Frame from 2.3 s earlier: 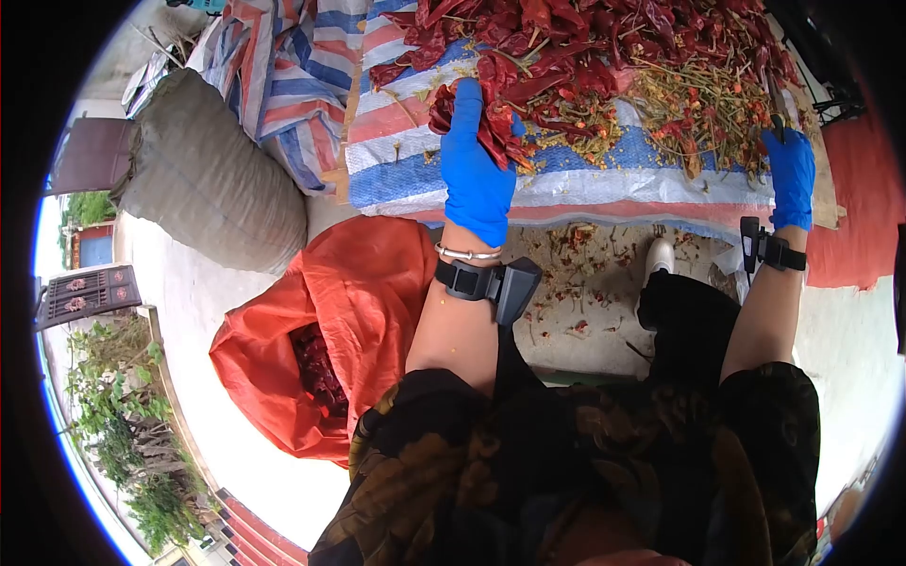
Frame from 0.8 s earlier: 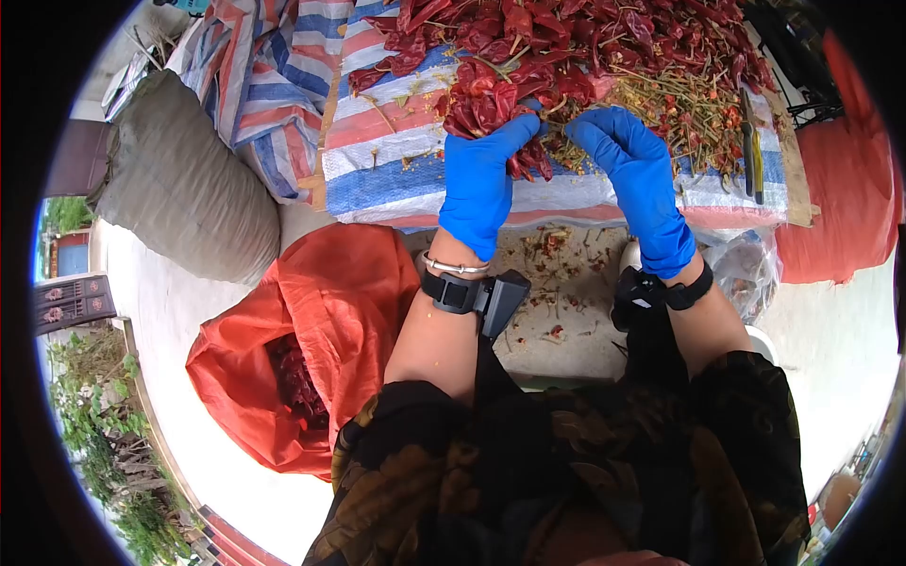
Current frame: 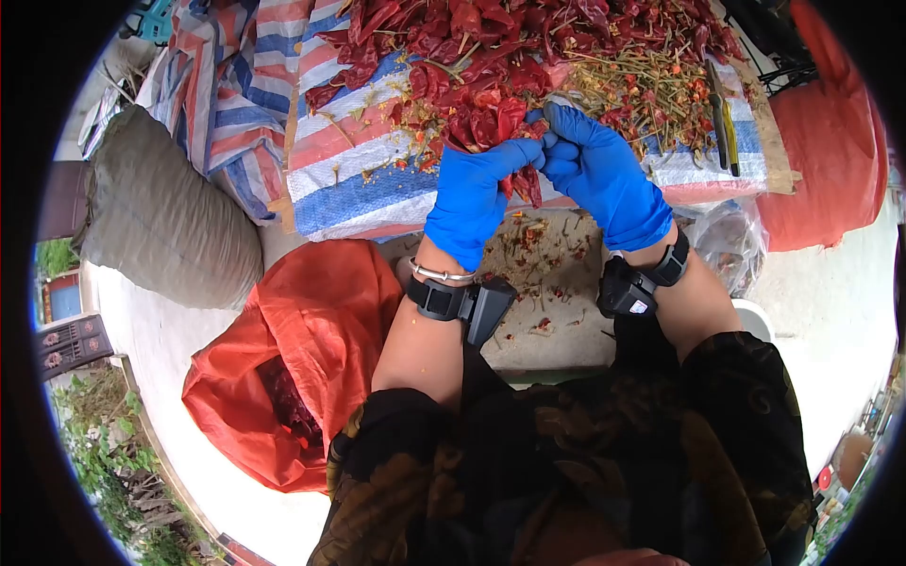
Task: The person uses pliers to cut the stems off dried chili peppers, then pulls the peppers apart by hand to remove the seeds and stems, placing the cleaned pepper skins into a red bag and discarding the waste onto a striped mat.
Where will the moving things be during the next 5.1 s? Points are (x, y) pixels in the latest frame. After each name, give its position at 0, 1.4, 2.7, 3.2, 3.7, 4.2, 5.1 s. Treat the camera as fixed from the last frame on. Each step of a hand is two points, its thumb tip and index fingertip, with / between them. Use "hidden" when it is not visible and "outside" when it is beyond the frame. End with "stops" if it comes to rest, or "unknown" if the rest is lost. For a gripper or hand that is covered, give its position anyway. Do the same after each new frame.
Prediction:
bunch of dried red chili peppers: (493, 127) (410, 127) (473, 119) (465, 126) (487, 128) (479, 129) (476, 132)
left hand: (533, 150)/(528, 122) (425, 125)/(428, 116) (515, 131)/(467, 94) (501, 130)/(497, 113) (524, 130)/(498, 105) (529, 141)/(504, 111) (500, 132)/(497, 114)
right hand: (557, 105)/(540, 114) (540, 77)/(540, 68) (530, 98)/(529, 89) (536, 102)/(524, 110) (527, 101)/(532, 114) (525, 121)/(531, 113) (554, 91)/(541, 93)

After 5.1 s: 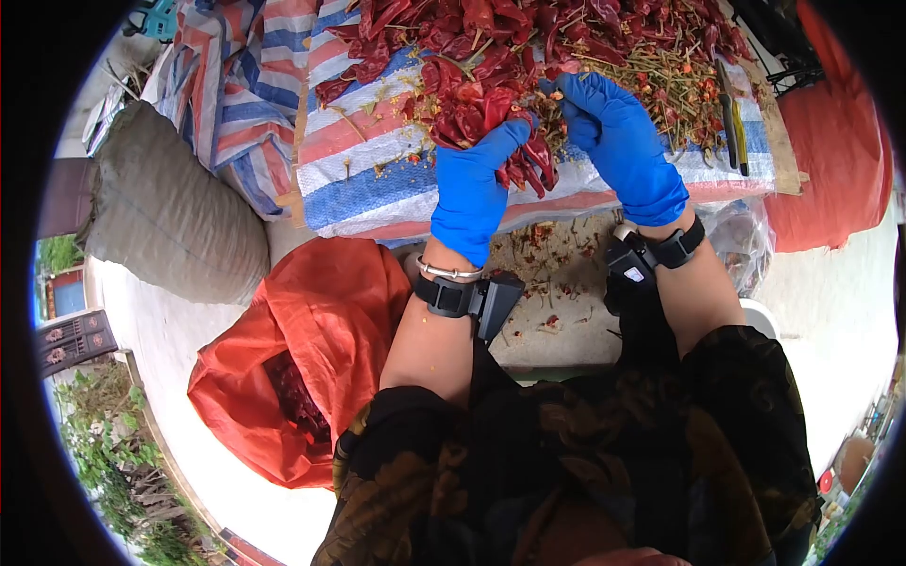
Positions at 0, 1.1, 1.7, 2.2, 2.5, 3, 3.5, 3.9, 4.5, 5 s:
bunch of dried red chili peppers: (491, 127) (399, 143) (438, 118) (441, 125) (426, 138) (422, 127) (431, 126) (482, 147) (479, 154) (431, 170)
left hand: (516, 127)/(512, 110) (376, 128)/(385, 114) (455, 120)/(448, 94) (453, 120)/(444, 100) (418, 122)/(420, 110) (421, 118)/(426, 91) (432, 127)/(438, 100) (475, 145)/(500, 109) (459, 147)/(491, 104) (444, 183)/(433, 134)
right hand: (570, 88)/(556, 90) (505, 101)/(485, 79) (488, 112)/(493, 88) (539, 69)/(528, 44) (550, 81)/(542, 70) (566, 65)/(537, 59) (522, 93)/(506, 76) (529, 99)/(511, 96) (586, 72)/(578, 36) (600, 85)/(598, 56)

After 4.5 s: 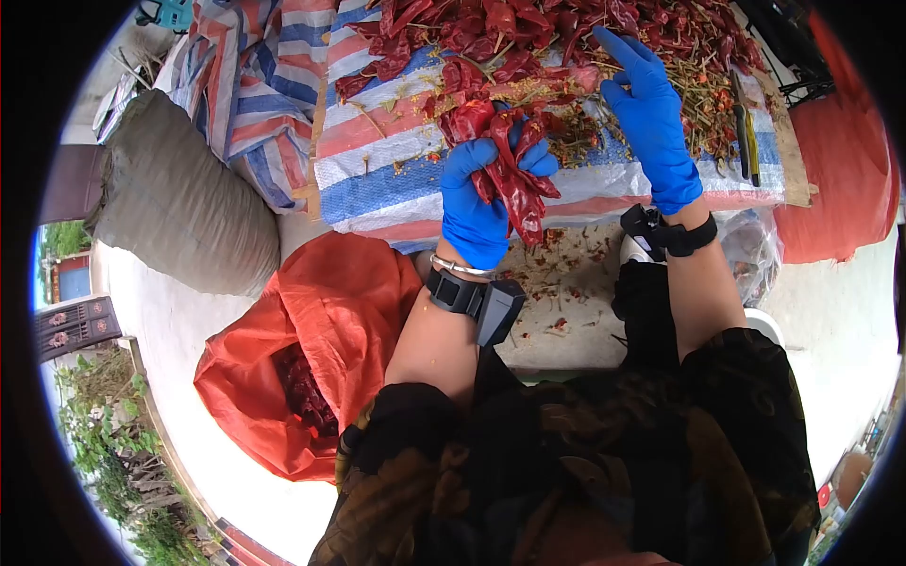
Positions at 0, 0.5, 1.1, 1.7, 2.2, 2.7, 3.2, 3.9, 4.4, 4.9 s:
bunch of dried red chili peppers: (503, 156) (457, 168) hidden hidden hidden hidden hidden hidden hidden hidden
dried red chili pepper: hidden hidden hidden (457, 77) (469, 71) (531, 60) (482, 78) (476, 6) (478, 45) (480, 83)
left hand: (484, 147)/(516, 107) (470, 182)/(460, 134) (300, 397)/(254, 387) (469, 93)/(434, 75) (482, 92)/(466, 86) (519, 69)/(508, 52) (505, 84)/(488, 63) (500, 2)/(515, 8) outside outside/(510, 3)
right hand: (606, 79)/(600, 44) (620, 92)/(618, 64) (634, 107)/(627, 88) (579, 102)/(571, 85) (547, 85)/(532, 59) (545, 85)/(537, 60) (526, 85)/(517, 77) (647, 110)/(633, 100) (469, 366)/(450, 340) (528, 472)/(517, 469)

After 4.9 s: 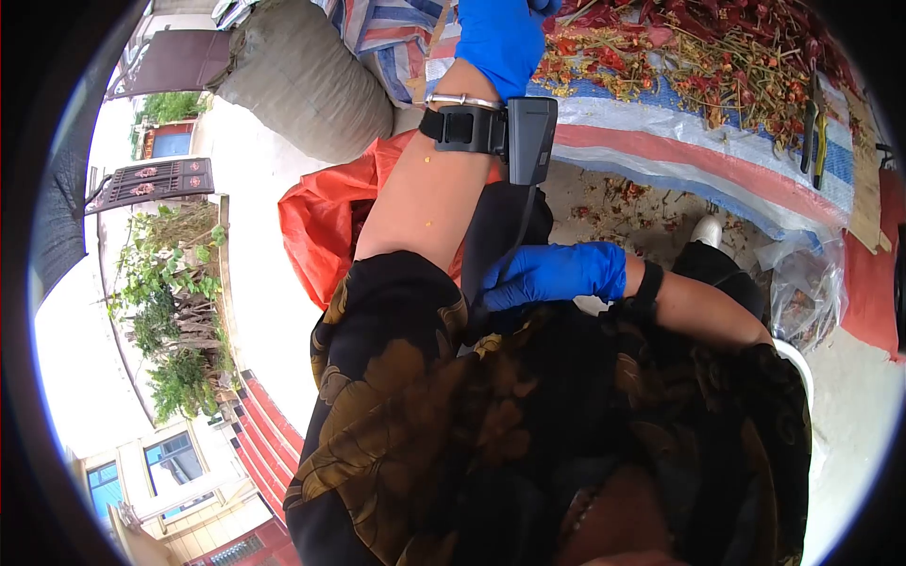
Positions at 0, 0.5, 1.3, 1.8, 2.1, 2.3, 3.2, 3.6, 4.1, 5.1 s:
pliers with yellow and black handles: (814, 125) (814, 125) (814, 125) (814, 124) (814, 124) (842, 103) (611, 79) (592, 91) stops
dried red chili pepper: (543, 17) (545, 44) (575, 56) (566, 46) (558, 42) (557, 40) (559, 43) (557, 47) (561, 49) (562, 57)
left hand: outside (535, 16)/(548, 16) (554, 30)/(596, 43) (551, 22)/(583, 41) (540, 18)/(576, 36) (544, 16)/(571, 35) (541, 21)/(565, 42) (542, 26)/(561, 44) (548, 29)/(564, 42) (554, 37)/(558, 51)
right hand: (487, 308)/(486, 314) (541, 259)/(550, 263) (821, 139)/(825, 135) (820, 138)/(827, 141) (818, 128)/(826, 136) (835, 115)/(837, 124) (626, 108)/(603, 120) (611, 115)/(595, 140) (631, 96)/(610, 129) (632, 95)/(630, 127)

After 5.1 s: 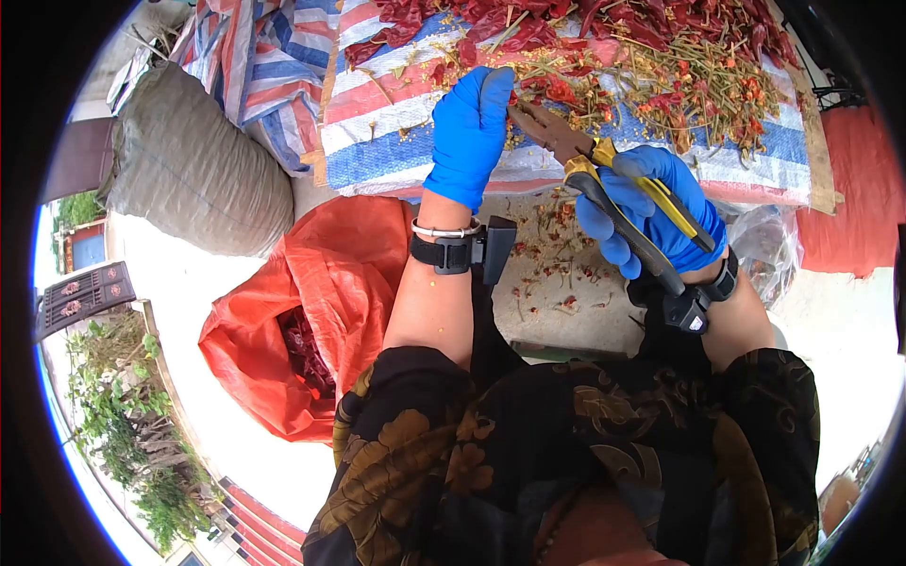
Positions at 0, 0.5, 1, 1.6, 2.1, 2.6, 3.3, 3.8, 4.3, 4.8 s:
pliers with yellow and black handles: (592, 161) (589, 167) (583, 179) (584, 171) (579, 178) (589, 176) (570, 192) (571, 184) (572, 177) (578, 180)
dried red chili pepper: (511, 102) (509, 97) (469, 86) (503, 89) (503, 94) (499, 96) (489, 95) (504, 100) (500, 95) (475, 91)
left hand: (501, 76)/(501, 92) (499, 73)/(502, 78) (438, 61)/(463, 73) (481, 68)/(502, 81) (482, 75)/(502, 91) (471, 68)/(495, 84) (470, 63)/(484, 76) (486, 66)/(505, 88) (482, 69)/(503, 79) (448, 60)/(470, 79)
right hand: (632, 158)/(638, 207) (614, 166)/(637, 222) (616, 175)/(619, 248) (631, 165)/(596, 218) (618, 165)/(592, 220) (616, 164)/(614, 215) (603, 201)/(558, 232) (605, 182)/(592, 257) (601, 170)/(622, 236) (608, 176)/(631, 251)

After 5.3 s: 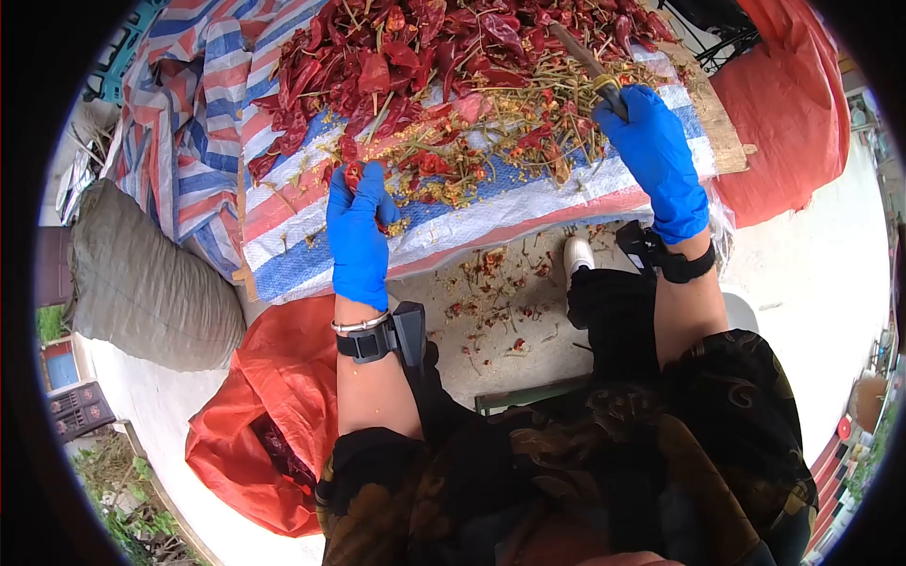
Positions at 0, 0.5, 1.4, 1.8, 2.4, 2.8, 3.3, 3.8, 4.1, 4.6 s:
pliers with yellow and black handles: (609, 88) (671, 101) (672, 113) stops
dried red chili pepper: (353, 173) (348, 175) (373, 170) (367, 172) (406, 164) (396, 172) (331, 159) (319, 151) (322, 151) (378, 147)
dried red chili pepper: hidden hidden (443, 108) (435, 130) (412, 139) (423, 146) (344, 135) (334, 129) (335, 134) (390, 126)
left hand: (368, 168)/(375, 170) (358, 159)/(373, 150) (403, 148)/(397, 132) (397, 150)/(385, 146) (432, 151)/(421, 135) (429, 161)/(421, 143) (353, 137)/(357, 126) (334, 127)/(350, 113) (356, 131)/(360, 119) (413, 136)/(392, 115)
right hand: (605, 111)/(620, 114) (658, 102)/(673, 99) (460, 103)/(457, 88) (446, 132)/(446, 119) (417, 132)/(419, 121) (438, 107)/(427, 119) (437, 87)/(419, 65) (411, 93)/(385, 81) (383, 189)/(360, 178) (410, 115)/(415, 103)

